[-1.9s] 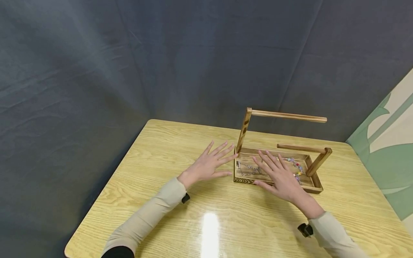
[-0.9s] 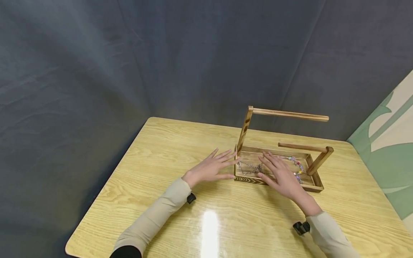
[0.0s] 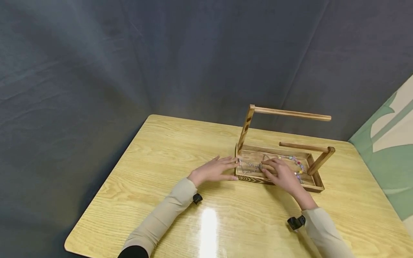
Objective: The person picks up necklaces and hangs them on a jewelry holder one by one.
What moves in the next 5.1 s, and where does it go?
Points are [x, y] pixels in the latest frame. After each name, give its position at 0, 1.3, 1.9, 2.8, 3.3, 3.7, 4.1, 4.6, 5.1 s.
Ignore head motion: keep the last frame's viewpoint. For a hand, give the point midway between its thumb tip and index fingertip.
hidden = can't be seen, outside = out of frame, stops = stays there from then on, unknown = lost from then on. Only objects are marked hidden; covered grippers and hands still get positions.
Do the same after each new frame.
right hand: [267, 167] [255, 172] [257, 173] [258, 171] [256, 167] [257, 162] [256, 159] [256, 155] [257, 152]

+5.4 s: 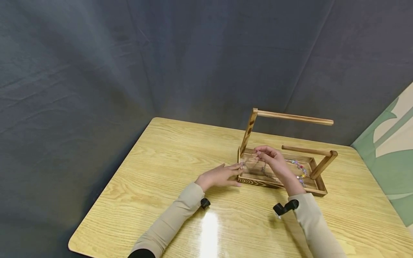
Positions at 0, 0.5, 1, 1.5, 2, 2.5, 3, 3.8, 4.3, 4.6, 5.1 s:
thin silver chain necklace: [250, 161] [253, 159] [256, 156] [260, 151] [262, 148] [265, 146] [269, 143] [274, 140] [276, 140] [277, 140] [282, 141]
right hand: [260, 151] [263, 147] [265, 143] [269, 138] [273, 135] [276, 132] [279, 130] [285, 125] [288, 125] [289, 125] [294, 126]

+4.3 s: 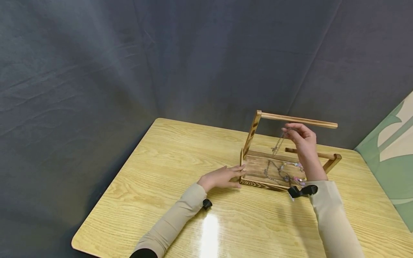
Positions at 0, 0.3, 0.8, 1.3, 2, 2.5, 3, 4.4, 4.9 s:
thin silver chain necklace: [279, 142] [281, 142] [285, 144] [291, 145] [297, 146] [303, 146] [308, 146] [325, 145] [328, 145]
right hand: [291, 127] [292, 127] [298, 128] [304, 129] [312, 129] [317, 130] [323, 129] [341, 129] [345, 128]

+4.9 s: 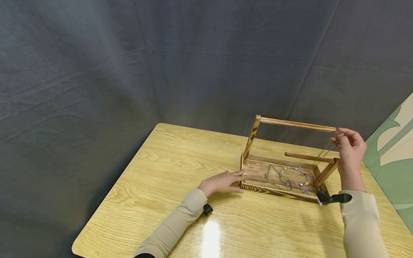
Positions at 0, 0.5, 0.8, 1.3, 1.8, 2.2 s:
thin silver chain necklace: [328, 148] [329, 146] [325, 144] [324, 143] [325, 142] [321, 141]
right hand: [343, 131] [344, 128] [341, 126] [339, 124] [338, 122] [335, 121]

